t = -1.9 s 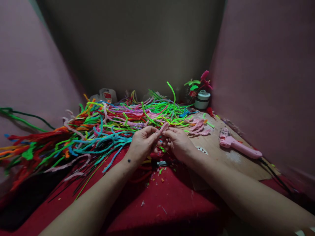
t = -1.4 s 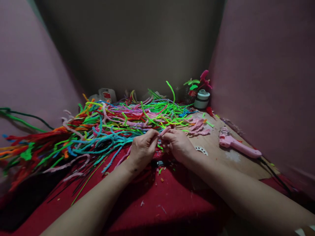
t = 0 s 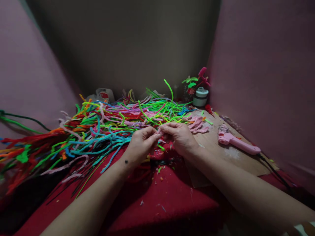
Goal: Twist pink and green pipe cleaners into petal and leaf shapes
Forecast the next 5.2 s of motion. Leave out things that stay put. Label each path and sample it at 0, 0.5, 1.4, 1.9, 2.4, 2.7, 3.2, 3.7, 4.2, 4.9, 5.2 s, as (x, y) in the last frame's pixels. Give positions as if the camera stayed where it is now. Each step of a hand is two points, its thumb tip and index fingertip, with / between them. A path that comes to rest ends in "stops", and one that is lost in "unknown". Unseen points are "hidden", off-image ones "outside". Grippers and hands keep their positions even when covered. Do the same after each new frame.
pink pipe cleaner petal: (159, 131) (160, 130) (162, 128) (161, 129) (156, 131) (153, 137) (154, 138) (156, 137) (157, 131) (162, 128) (164, 127)
left hand: (163, 134)/(158, 141) (162, 133)/(157, 139) (162, 135)/(156, 132) (165, 141)/(164, 131) (156, 128)/(159, 127) (155, 134)/(157, 131) (154, 136)/(155, 135) (155, 136)/(154, 138) (155, 129)/(153, 136) (160, 136)/(156, 138) (164, 136)/(160, 141)
right hand: (161, 127)/(161, 132) (162, 122)/(165, 129) (155, 133)/(159, 137) (157, 132)/(159, 139) (153, 136)/(156, 141) (150, 144)/(154, 149) (149, 146)/(155, 150) (151, 144)/(156, 148) (153, 136)/(158, 144) (158, 134)/(161, 135) (158, 130)/(166, 136)

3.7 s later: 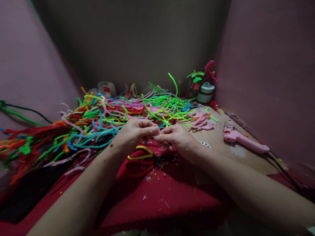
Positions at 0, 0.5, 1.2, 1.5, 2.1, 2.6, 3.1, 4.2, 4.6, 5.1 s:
pink pipe cleaner petal: (159, 132) (161, 126) (166, 123) (169, 122) (169, 121) (169, 123) (167, 122) (168, 122) (167, 123) (164, 127)
left hand: (159, 130)/(158, 133) (159, 124)/(157, 131) (164, 131)/(160, 133) (168, 131)/(164, 136) (169, 129)/(164, 128) (161, 129)/(164, 129) (162, 125)/(161, 132) (166, 133)/(164, 135) (169, 133)/(167, 135) (166, 132)/(158, 138)
right hand: (154, 139)/(159, 143) (157, 131)/(162, 139) (162, 129)/(165, 130) (162, 125)/(170, 131) (164, 127)/(167, 129) (164, 128)/(168, 130) (163, 127)/(164, 131) (161, 126)/(167, 130) (165, 123)/(166, 126) (164, 122)/(161, 129)

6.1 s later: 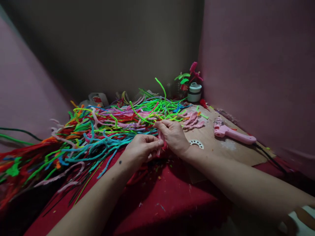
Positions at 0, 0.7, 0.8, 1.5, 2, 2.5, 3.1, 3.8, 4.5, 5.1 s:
pink pipe cleaner petal: (161, 137) (149, 114) (163, 108) (195, 115) hidden hidden hidden hidden hidden hidden
left hand: (167, 141)/(160, 151) (154, 124)/(149, 132) (163, 118)/(159, 124) (175, 100)/(175, 103) (103, 106)/(108, 116) (119, 129)/(125, 128) (120, 114)/(123, 108) (111, 113)/(113, 106) (124, 130)/(130, 125) (122, 132)/(128, 123)
right hand: (157, 121)/(158, 131) (156, 121)/(154, 131) (155, 124)/(152, 134) (151, 135)/(155, 143) (150, 134)/(151, 144) (150, 133)/(151, 143) (154, 128)/(154, 136) (149, 142)/(145, 140) (140, 141)/(133, 146) (148, 138)/(143, 138)

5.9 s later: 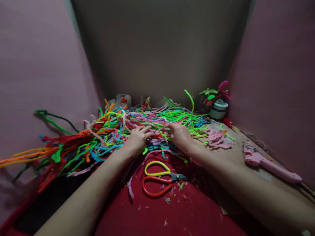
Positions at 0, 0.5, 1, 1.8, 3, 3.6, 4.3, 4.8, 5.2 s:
long pink pipe cleaner: hidden (172, 122) (215, 140) (157, 115) (171, 132) (246, 145) (241, 130) (233, 134) (252, 131)
scissors with red and yellow handles: (163, 178) (163, 178) (163, 178) (163, 178) (163, 178) (163, 178) (163, 178) (167, 174) (161, 151)
left hand: (146, 137)/(155, 135) (142, 140)/(155, 132) (142, 138)/(153, 131) (176, 125)/(176, 130) (158, 127)/(155, 125) (173, 139)/(172, 140) (177, 156)/(174, 158) (167, 176)/(163, 177) (158, 155)/(154, 158)
right hand: (171, 131)/(167, 130) (181, 119)/(180, 122) (220, 142)/(222, 139) (178, 150)/(184, 158) (220, 134)/(211, 115) (179, 135)/(176, 135) (187, 142)/(185, 141) (192, 136)/(193, 136) (196, 132)/(199, 131)

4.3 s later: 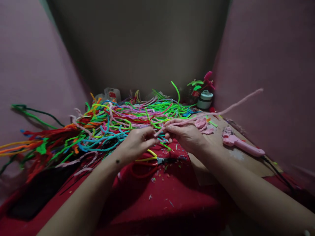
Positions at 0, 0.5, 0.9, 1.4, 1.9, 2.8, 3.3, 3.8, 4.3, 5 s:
long pink pipe cleaner: (212, 114) (206, 118) (221, 114) (219, 109) (216, 110) (211, 110) (206, 115) (206, 114) (207, 113) (221, 111)
scissors with red and yellow handles: (151, 162) (153, 160) (147, 139) (148, 138) (147, 137) (150, 137) (154, 140) stops
left hand: (160, 141)/(157, 144) (152, 160)/(148, 161) (143, 143)/(139, 146) (143, 143)/(140, 144) (141, 144)/(139, 144) (144, 142)/(143, 146) (149, 145)/(148, 147) stops
right hand: (166, 128)/(165, 128) (171, 122)/(173, 122) (176, 119)/(179, 118) (175, 123)/(177, 119) (175, 125)/(179, 120) (175, 126)/(179, 120) (177, 126)/(180, 118) (178, 127)/(182, 119) (177, 127)/(183, 119) (176, 123)/(182, 116)

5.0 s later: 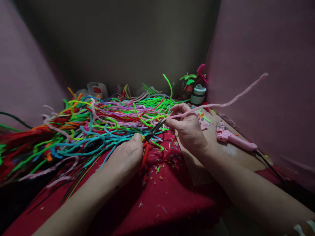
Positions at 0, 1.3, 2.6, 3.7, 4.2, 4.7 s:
long pink pipe cleaner: (217, 105) (207, 108) (172, 111) (145, 120) (133, 133) (131, 132)
scissors with red and yellow handles: (146, 140) (147, 141) (133, 161) stops
left hand: (138, 147)/(139, 149) (138, 149)/(141, 149) (144, 142)/(135, 152) (134, 121)/(132, 122) (126, 115)/(130, 123) (110, 113)/(110, 118)
right hand: (167, 120)/(174, 112) (164, 124)/(171, 116) (163, 119)/(163, 122) (150, 133)/(153, 139) (143, 146)/(143, 148) (145, 142)/(145, 146)

